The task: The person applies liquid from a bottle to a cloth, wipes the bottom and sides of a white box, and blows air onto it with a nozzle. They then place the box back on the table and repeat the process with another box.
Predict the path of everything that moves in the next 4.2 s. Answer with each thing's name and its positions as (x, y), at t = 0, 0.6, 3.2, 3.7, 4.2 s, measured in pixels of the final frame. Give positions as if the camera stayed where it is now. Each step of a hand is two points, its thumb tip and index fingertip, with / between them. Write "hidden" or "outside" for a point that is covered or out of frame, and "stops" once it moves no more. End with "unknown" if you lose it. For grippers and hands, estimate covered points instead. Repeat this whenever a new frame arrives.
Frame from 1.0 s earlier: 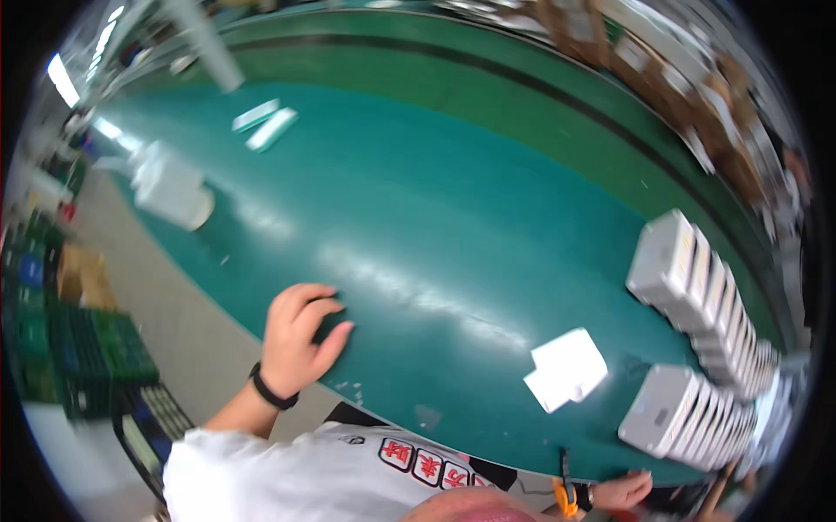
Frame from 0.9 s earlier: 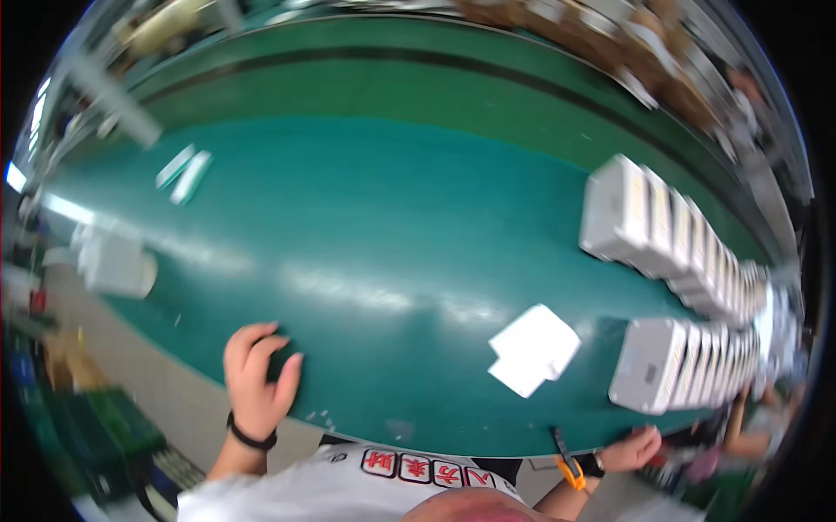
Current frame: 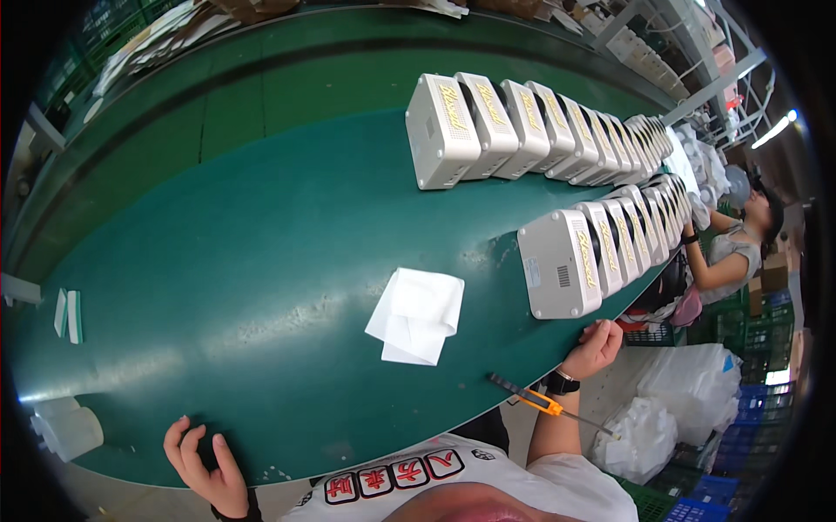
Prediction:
left hand: (211, 443)/(200, 433) (204, 447)/(194, 441) (209, 439)/(197, 432) (221, 440)/(158, 426) (278, 458)/(203, 410)
right hand: (605, 323)/(597, 323) (597, 310)/(589, 314) (594, 315)/(587, 316) (589, 303)/(582, 307) (600, 302)/(593, 301)

